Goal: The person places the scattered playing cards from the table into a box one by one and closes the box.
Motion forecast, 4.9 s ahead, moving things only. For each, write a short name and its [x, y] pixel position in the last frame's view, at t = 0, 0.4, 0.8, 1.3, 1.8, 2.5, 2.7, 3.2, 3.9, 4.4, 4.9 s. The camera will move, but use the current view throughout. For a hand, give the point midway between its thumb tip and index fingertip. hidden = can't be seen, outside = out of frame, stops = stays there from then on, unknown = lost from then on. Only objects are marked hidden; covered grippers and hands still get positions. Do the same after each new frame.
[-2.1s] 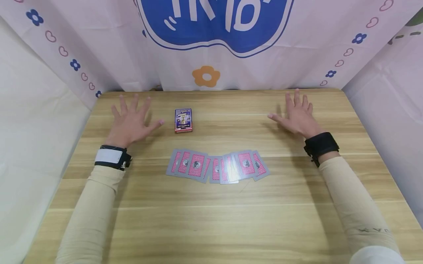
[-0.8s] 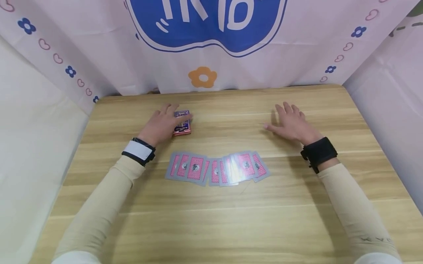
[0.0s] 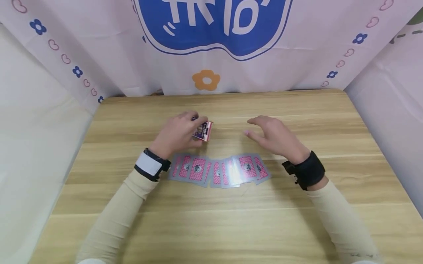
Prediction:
purple playing card box: [201, 130] [216, 143] [219, 148] [221, 148] [223, 149] [219, 146] [219, 143] [217, 142] [216, 143] [215, 146] [216, 147]
left hand: [200, 132] [216, 144] [219, 149] [223, 148] [227, 149] [222, 146] [224, 142] [223, 142] [220, 141] [219, 144] [221, 146]
right hand: [241, 128] [223, 141] [226, 142] [232, 142] [228, 142] [229, 148] [232, 142] [234, 150] [235, 153] [240, 160] [246, 158]

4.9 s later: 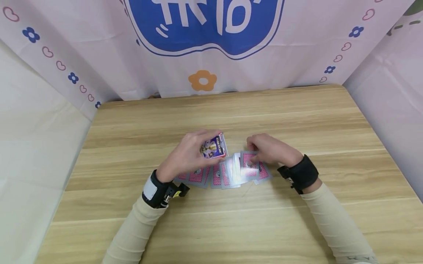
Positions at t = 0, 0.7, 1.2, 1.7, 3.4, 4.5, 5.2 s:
pink-backed playing card: [249, 164] [246, 140] [241, 137] [234, 141] [230, 149] hidden hidden
pink-backed playing card: hidden [245, 168] [245, 168] [245, 168] [245, 168] [246, 164] [248, 147]
right hand: [244, 158] [242, 135] [239, 133] [232, 140] [226, 149] [239, 161] [242, 144]

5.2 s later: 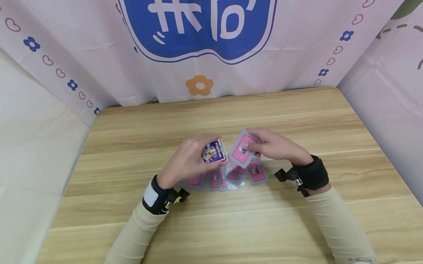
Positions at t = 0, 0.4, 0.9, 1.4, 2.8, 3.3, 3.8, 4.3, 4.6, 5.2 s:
pink-backed playing card: [244, 148] [243, 143] [240, 139] [232, 142] [225, 150] [225, 151] hidden hidden hidden hidden
pink-backed playing card: [237, 169] [237, 169] [237, 169] [237, 169] [237, 169] [237, 169] [237, 169] [237, 169] [240, 162] [242, 159]
right hand: [238, 146] [236, 140] [234, 137] [224, 142] [225, 150] [222, 152] [225, 146] [233, 155] [234, 157] [239, 159]

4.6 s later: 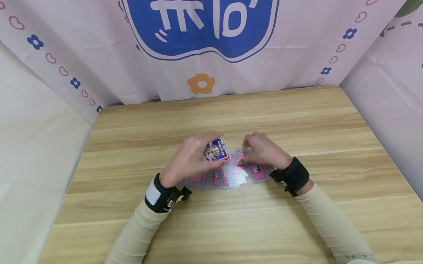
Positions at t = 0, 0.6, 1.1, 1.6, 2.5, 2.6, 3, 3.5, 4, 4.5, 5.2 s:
pink-backed playing card: [242, 160] [244, 157] [243, 152] [246, 141] [235, 139] [234, 141] [230, 145] [229, 147] [230, 149] [229, 150] hidden
right hand: [236, 155] [241, 157] [239, 148] [242, 137] [231, 134] [229, 136] [228, 140] [227, 143] [225, 147] [224, 149] [238, 152]

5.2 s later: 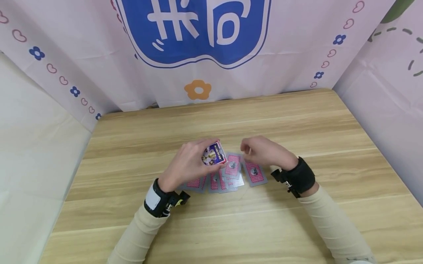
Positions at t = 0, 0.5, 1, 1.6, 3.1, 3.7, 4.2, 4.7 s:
pink-backed playing card: [254, 172] [255, 171] [259, 164] [242, 149] [226, 152] [227, 156] [227, 157] hidden
right hand: [235, 155] [244, 169] [254, 158] [238, 144] [229, 146] [223, 153] [221, 155] [224, 151]

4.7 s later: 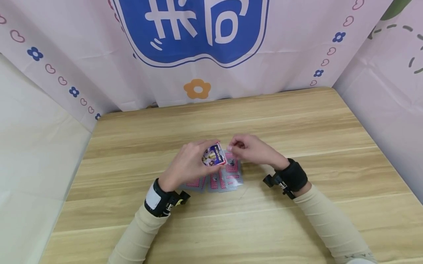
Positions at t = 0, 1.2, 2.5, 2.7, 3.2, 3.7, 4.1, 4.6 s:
pink-backed playing card: [232, 163] [238, 139] [223, 145] [223, 146] [221, 149] [223, 152] [222, 153] hidden
right hand: [223, 150] [234, 135] [219, 143] [224, 138] [221, 143] [220, 150] [219, 151] [223, 156]

